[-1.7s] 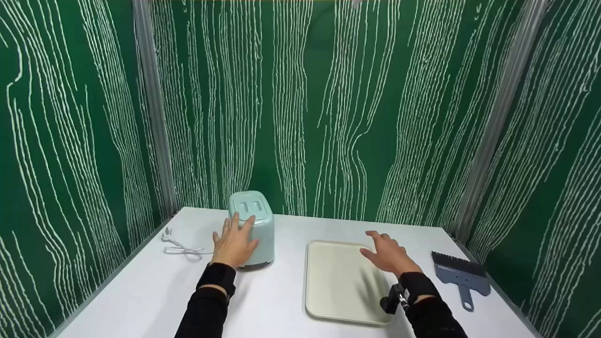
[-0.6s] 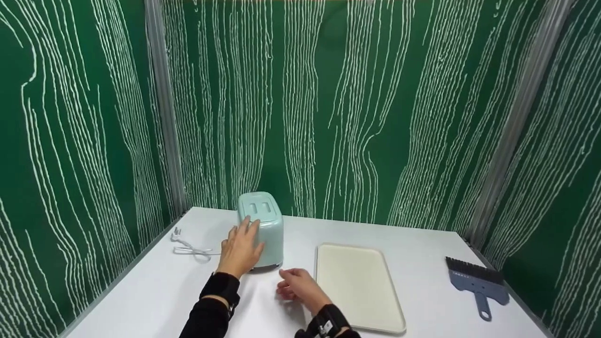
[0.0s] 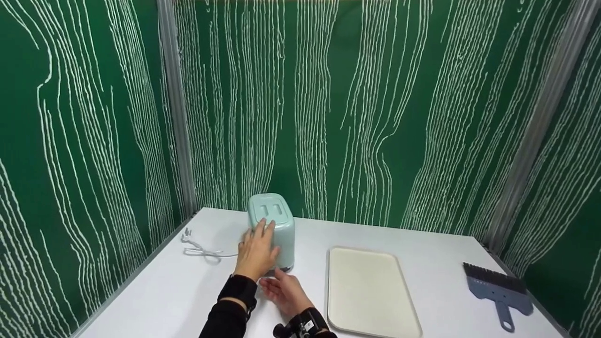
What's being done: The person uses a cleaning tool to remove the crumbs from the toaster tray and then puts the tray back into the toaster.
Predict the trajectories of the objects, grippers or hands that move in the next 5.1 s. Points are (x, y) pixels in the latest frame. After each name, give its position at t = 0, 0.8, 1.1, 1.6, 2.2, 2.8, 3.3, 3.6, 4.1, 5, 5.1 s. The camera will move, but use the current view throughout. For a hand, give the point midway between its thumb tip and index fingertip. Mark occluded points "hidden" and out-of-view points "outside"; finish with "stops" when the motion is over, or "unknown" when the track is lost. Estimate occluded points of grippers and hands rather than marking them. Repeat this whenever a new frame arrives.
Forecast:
right hand: (284, 268) (286, 267) (286, 267) (285, 268) (286, 267) (284, 268) (284, 269) (285, 272) (290, 278) stops

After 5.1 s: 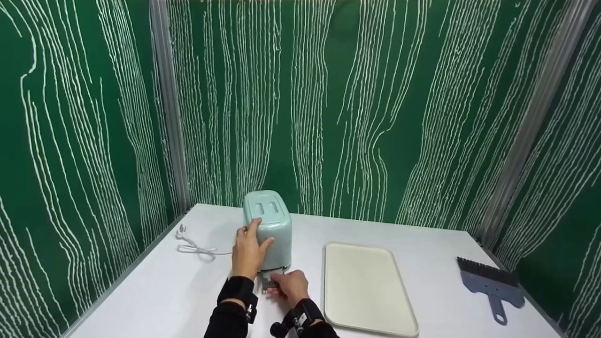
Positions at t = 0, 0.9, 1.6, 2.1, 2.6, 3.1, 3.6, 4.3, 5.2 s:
gray metal crumb tray: (271, 280) (274, 283) (275, 285) (276, 287) (277, 287) (277, 289) (278, 291) (279, 294) (281, 298)
right hand: (287, 276) (285, 283) (287, 288) (290, 291) (292, 293) (293, 296) (294, 298) (297, 303) (302, 312)

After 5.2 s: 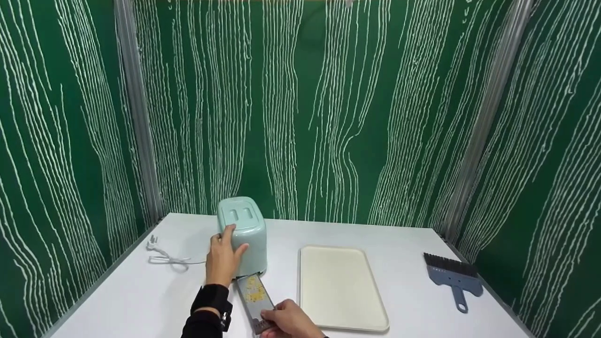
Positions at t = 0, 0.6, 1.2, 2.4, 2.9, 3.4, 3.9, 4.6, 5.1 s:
gray metal crumb tray: (256, 302) (265, 302) (288, 287) (324, 270) (326, 267) (324, 267) (324, 268) (321, 272) (318, 274)
left hand: (253, 233) (254, 232) (255, 227) (329, 273) (337, 276) (334, 275) (334, 276) (328, 278) (325, 281)
right hand: (278, 315) (286, 316) (304, 300) (337, 279) (337, 278) (335, 276) (336, 277) (392, 275) (451, 286)

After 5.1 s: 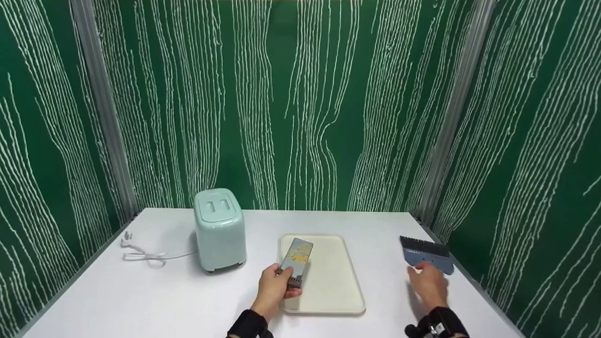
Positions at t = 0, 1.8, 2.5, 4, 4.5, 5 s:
gray metal crumb tray: (296, 261) (297, 263) (298, 265) (297, 268) (290, 278) (293, 273)
blue hand brush with black bristles: (426, 255) hidden (412, 268) (345, 246) (319, 254) (325, 254)

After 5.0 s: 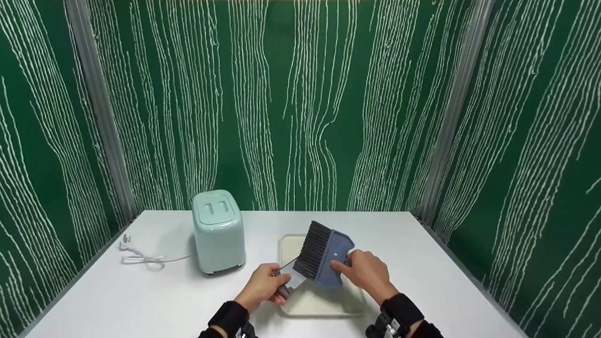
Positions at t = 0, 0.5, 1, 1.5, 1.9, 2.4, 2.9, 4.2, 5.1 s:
gray metal crumb tray: (293, 275) (297, 271) (297, 271) (290, 269) (293, 268) (298, 269) (300, 270) (303, 266) (301, 258)
blue hand brush with black bristles: (325, 255) (340, 251) (347, 241) (325, 256) (327, 259) (340, 255) (349, 248) (349, 242) (343, 257)
right hand: (353, 266) (367, 262) (373, 255) (354, 269) (358, 271) (369, 268) (377, 261) (377, 259) (373, 271)

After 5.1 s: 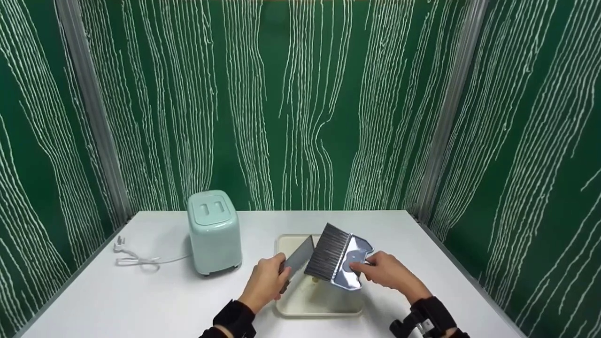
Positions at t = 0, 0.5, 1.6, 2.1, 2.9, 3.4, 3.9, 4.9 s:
blue hand brush with black bristles: (340, 256) (325, 301) (336, 281) (335, 280) (336, 281) (339, 279) (340, 285) (328, 295)
right hand: (370, 270) (363, 303) (368, 288) (369, 287) (369, 287) (372, 287) (373, 291) (364, 298)

